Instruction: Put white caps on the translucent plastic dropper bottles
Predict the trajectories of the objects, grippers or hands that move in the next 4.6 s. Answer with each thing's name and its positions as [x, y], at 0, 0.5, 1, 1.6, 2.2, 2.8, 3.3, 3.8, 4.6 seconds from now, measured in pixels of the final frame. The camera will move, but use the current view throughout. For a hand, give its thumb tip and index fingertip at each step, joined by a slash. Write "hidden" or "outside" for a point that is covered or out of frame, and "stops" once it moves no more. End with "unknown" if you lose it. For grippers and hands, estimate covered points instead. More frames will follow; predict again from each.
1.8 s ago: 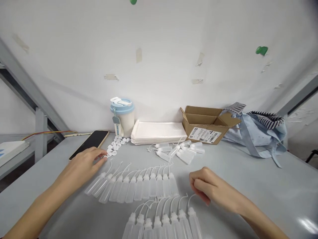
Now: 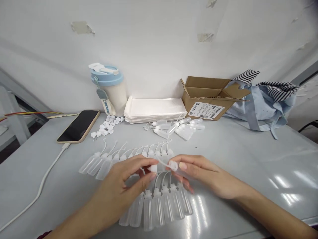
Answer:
translucent plastic dropper bottle: [175, 168] [174, 184] [173, 187] [170, 173] [170, 173] [169, 175] [168, 174] [168, 182] [188, 127]
small white cap: [154, 169] [158, 178] [160, 183] [158, 177] [158, 178] [157, 178] [157, 177] [159, 186] [178, 129]
left hand: [155, 172]/[160, 166] [158, 183]/[167, 172] [162, 191]/[169, 183] [154, 183]/[166, 171] [152, 181]/[161, 172] [158, 185]/[158, 186] [157, 182]/[158, 184] [155, 188]/[157, 190] [138, 162]/[143, 160]
right hand: [178, 163]/[172, 178] [172, 171]/[164, 177] [170, 178]/[165, 177] [171, 174]/[163, 173] [170, 170]/[162, 175] [169, 176]/[162, 173] [169, 175]/[160, 173] [170, 175]/[163, 187] [196, 129]/[188, 126]

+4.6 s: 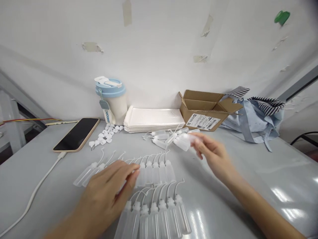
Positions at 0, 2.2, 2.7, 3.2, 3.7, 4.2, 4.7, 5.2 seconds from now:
translucent plastic dropper bottle: [182, 215] [182, 215] [182, 215] [182, 215] [184, 214] [189, 191] [181, 160] [175, 182]
small white cap: hidden hidden hidden [100, 146] [98, 148] [94, 146] [139, 170] [153, 194]
left hand: [136, 175]/[141, 172] [93, 142]/[98, 143] [97, 143]/[102, 140] [102, 146]/[104, 145] [99, 146]/[101, 147] [100, 144]/[97, 140] [139, 173]/[139, 167] [148, 198]/[158, 189]
right hand: [193, 141]/[186, 138] [187, 166]/[187, 175] [182, 172]/[179, 180] [189, 198]/[194, 206] [187, 205]/[210, 216] [188, 185]/[202, 196] [182, 161]/[181, 161] [169, 187]/[170, 176]

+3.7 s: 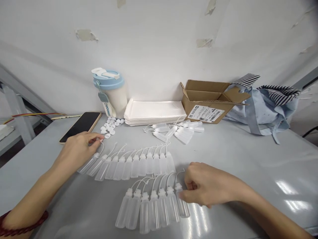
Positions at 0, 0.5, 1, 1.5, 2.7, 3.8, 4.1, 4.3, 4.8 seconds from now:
translucent plastic dropper bottle: [182, 201] [188, 180] [180, 151] [173, 171] [168, 188] [170, 187] [170, 189] [170, 190] [169, 192]
small white cap: [101, 140] [96, 138] [138, 161] [151, 182] [156, 185] [156, 185] [154, 186] [155, 187] [154, 191]
left hand: [101, 138]/[103, 139] [101, 136]/[98, 133] [139, 163]/[139, 158] [147, 186]/[156, 178] [151, 188]/[156, 183] [145, 189]/[159, 190] [154, 189]/[153, 188] [158, 190]/[150, 200] [157, 196]/[155, 197]
right hand: [186, 194]/[208, 204] [188, 176]/[202, 185] [181, 152]/[180, 153] [167, 176]/[169, 167] [163, 196]/[163, 186] [159, 196]/[165, 185] [162, 202]/[164, 186] [164, 201]/[164, 189] [163, 204]/[161, 193]

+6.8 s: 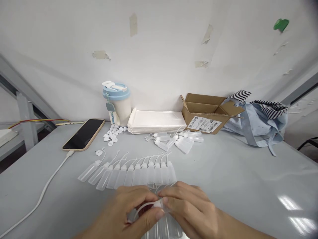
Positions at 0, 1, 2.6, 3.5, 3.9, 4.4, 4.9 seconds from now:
translucent plastic dropper bottle: [168, 204] [170, 196] [188, 137] hidden hidden hidden hidden
translucent plastic dropper bottle: [176, 228] [176, 228] [176, 228] [176, 228] [179, 215] [201, 220] [183, 196]
small white cap: [158, 204] [155, 196] [180, 136] hidden hidden hidden hidden
small white cap: [99, 153] [99, 153] [99, 153] [96, 155] [103, 148] [111, 150] [141, 208]
left hand: [162, 209]/[158, 217] [157, 201]/[150, 215] unknown
right hand: [171, 204]/[164, 206] [169, 203]/[163, 191] [192, 141]/[189, 134] [182, 173]/[185, 176] [178, 212]/[196, 213] [204, 223]/[219, 227] [178, 173]/[174, 181]

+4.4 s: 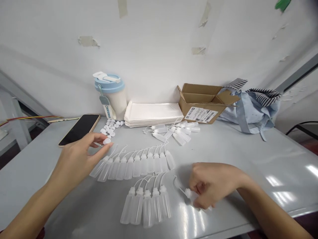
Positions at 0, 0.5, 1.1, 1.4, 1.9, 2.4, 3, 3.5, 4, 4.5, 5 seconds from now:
translucent plastic dropper bottle: [198, 200] [180, 174] [170, 174] [171, 177] [170, 182] [169, 178] stops
small white cap: [107, 141] [143, 176] [151, 183] [159, 187] [158, 187] [159, 186] [157, 185] [157, 185] [159, 191] [162, 188] [160, 184]
left hand: [110, 144]/[105, 141] [150, 160]/[149, 157] [157, 168]/[158, 161] [162, 176]/[164, 171] [165, 178]/[165, 177] [161, 171]/[162, 175] [158, 173]/[163, 171] [164, 180]/[165, 167] [163, 179]/[165, 176] [164, 174]/[155, 193] [163, 175]/[159, 181]
right hand: [200, 203]/[214, 204] [176, 160]/[172, 169] [170, 171]/[168, 172] [168, 177]/[170, 178] [163, 178]/[163, 171] [164, 172]/[162, 170] [165, 173]/[159, 168] [164, 174]/[159, 168] [165, 174]/[158, 168] [166, 175]/[158, 168] [165, 174]/[156, 165]

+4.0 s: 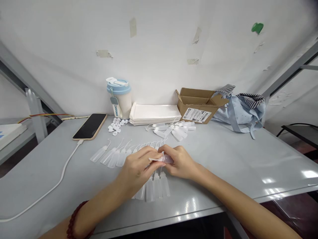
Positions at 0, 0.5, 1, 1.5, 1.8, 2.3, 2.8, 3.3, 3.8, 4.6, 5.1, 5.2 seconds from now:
translucent plastic dropper bottle: [168, 159] [168, 159] [167, 159] [167, 160] [167, 159] [165, 156] [163, 159] [162, 156] [165, 155] [167, 145] [182, 124] [183, 125]
small white cap: [160, 159] [160, 158] [159, 157] [160, 158] [160, 159] [158, 153] [156, 157] [154, 156] [157, 156] [160, 149] [177, 124] [177, 124]
left hand: [162, 161]/[164, 159] [163, 158]/[156, 173] [163, 159]/[160, 165] [161, 157]/[156, 168] [162, 162]/[157, 162] [159, 151]/[150, 167] [161, 158]/[154, 169] [155, 154]/[150, 169] [157, 158]/[151, 173] [153, 153]/[155, 152] [107, 130]/[114, 129] [106, 131]/[114, 131]
right hand: [164, 162]/[159, 157] [166, 161]/[158, 156] [165, 162]/[157, 154] [165, 163]/[157, 156] [165, 162]/[158, 156] [159, 158]/[159, 152] [163, 153]/[167, 168] [161, 153]/[160, 162] [163, 152]/[163, 160] [166, 140]/[170, 150] [185, 126]/[181, 123] [185, 126]/[183, 122]

